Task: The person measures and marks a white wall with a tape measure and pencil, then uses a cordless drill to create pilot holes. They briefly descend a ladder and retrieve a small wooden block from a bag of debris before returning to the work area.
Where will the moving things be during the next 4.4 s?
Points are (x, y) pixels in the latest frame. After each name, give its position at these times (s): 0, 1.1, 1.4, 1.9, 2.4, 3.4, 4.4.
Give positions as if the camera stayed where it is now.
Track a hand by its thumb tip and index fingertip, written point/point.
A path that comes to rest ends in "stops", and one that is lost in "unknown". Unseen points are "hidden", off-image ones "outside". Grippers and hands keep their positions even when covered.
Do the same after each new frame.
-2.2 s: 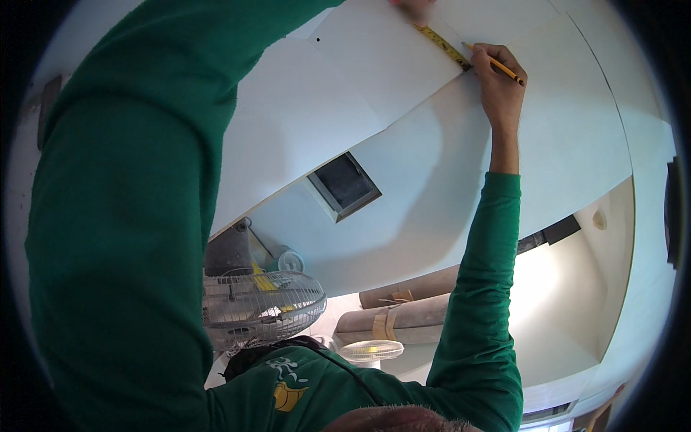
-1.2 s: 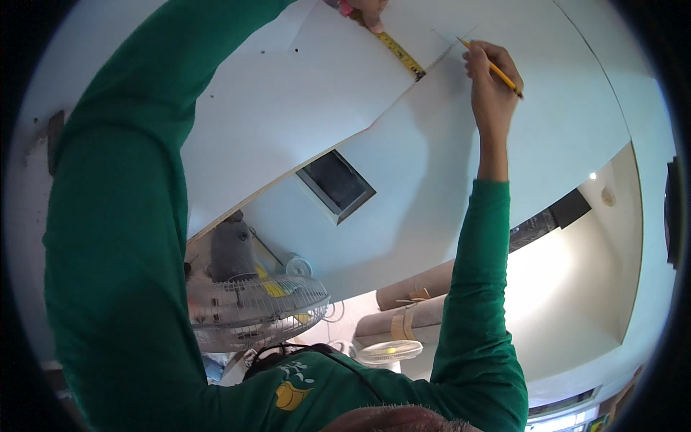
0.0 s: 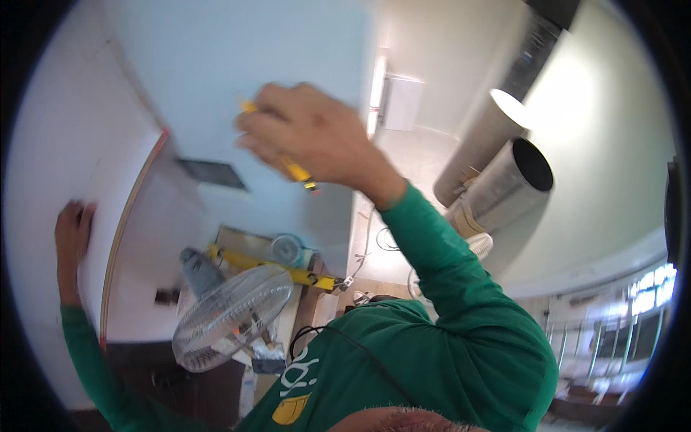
yellow pencil: (283, 157) (120, 155) (101, 177) stops
left hand: (89, 204)/(80, 214) (36, 268)/(31, 258) (78, 331)/(67, 329) (81, 326)/(79, 330) stops
right hand: (249, 145)/(252, 127) (121, 144)/(109, 132) (120, 148)/(109, 130) (120, 146)/(111, 136) (125, 139)/(114, 131) (115, 157)/(106, 146) (116, 152)/(108, 146)

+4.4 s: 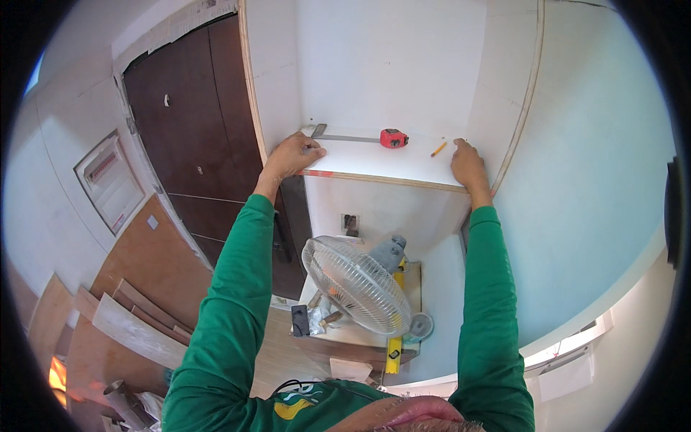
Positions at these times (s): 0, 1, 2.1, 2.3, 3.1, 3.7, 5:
left hand: (325, 152)/(316, 149) (326, 152)/(316, 148) (325, 153)/(316, 148) (326, 152)/(316, 148) (327, 153)/(316, 149) (326, 152)/(316, 148) (314, 145)/(310, 129)

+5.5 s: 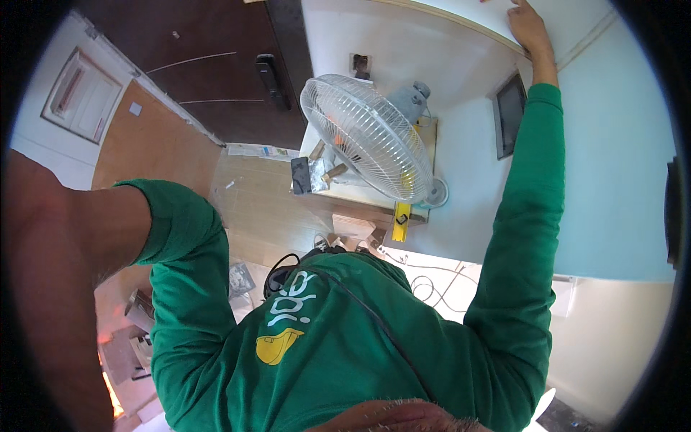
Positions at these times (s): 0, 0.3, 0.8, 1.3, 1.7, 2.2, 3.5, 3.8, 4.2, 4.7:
orange cordless drill: (340, 140) (340, 140) (340, 140) (340, 140) (340, 140) (340, 140) (340, 140) (328, 122) (320, 105) (296, 67)
right hand: (522, 11)/(518, 2) (518, 7)/outside (520, 16)/(520, 6) (519, 10)/outside (522, 7)/outside (535, 19)/(534, 9) (538, 21)/(540, 12) (534, 19)/(536, 12) stops

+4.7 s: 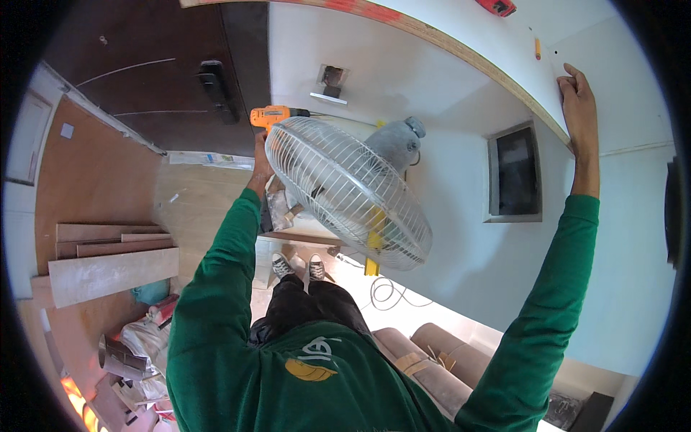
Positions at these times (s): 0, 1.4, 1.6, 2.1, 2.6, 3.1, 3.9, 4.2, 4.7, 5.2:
orange cordless drill: (272, 121) (296, 122) outside hidden hidden hidden hidden hidden hidden hidden
left hand: (277, 144)/(275, 140) (432, 170)/(376, 295) unknown

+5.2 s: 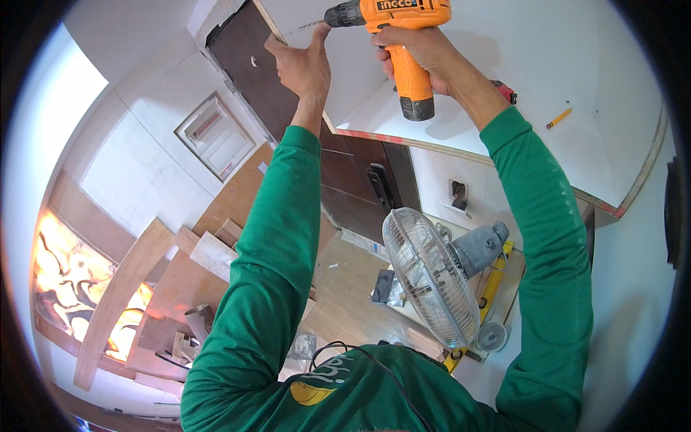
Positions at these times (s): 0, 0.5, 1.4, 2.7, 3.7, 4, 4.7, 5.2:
orange cordless drill: (404, 29) (401, 33) (405, 58) (407, 35) (401, 23) (426, 5) (417, 91) (411, 100)
left hand: (331, 25)/(275, 36) (332, 24)/(278, 37) (317, 24)/(277, 34) (330, 25)/(290, 46) (325, 29)/(294, 46) (321, 35)/(293, 48) stops
right hand: (374, 43)/(375, 42) (374, 36)/(374, 36) (372, 35)/(374, 37) (378, 33)/(378, 35) (376, 41)/(378, 42) (407, 22)/(409, 21) (431, 88)/(422, 77) (424, 98)/(417, 86)

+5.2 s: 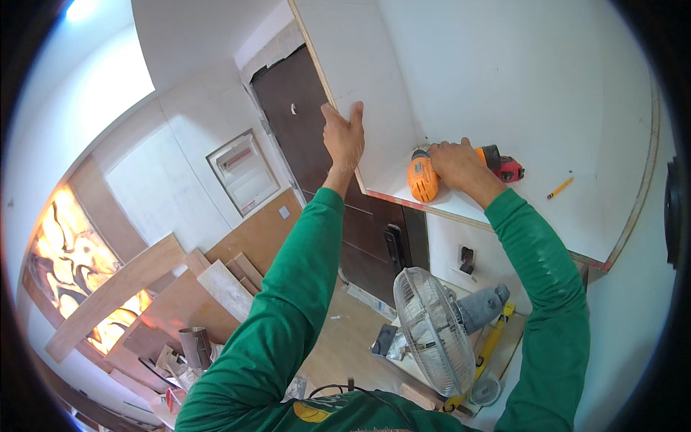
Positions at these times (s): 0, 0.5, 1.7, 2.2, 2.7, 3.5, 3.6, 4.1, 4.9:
right hand: (446, 170)/(440, 158) (469, 182)/(459, 161) (453, 192)/(457, 153) (442, 201)/(449, 163) (439, 205)/(446, 176) (442, 205)/(447, 169) stops

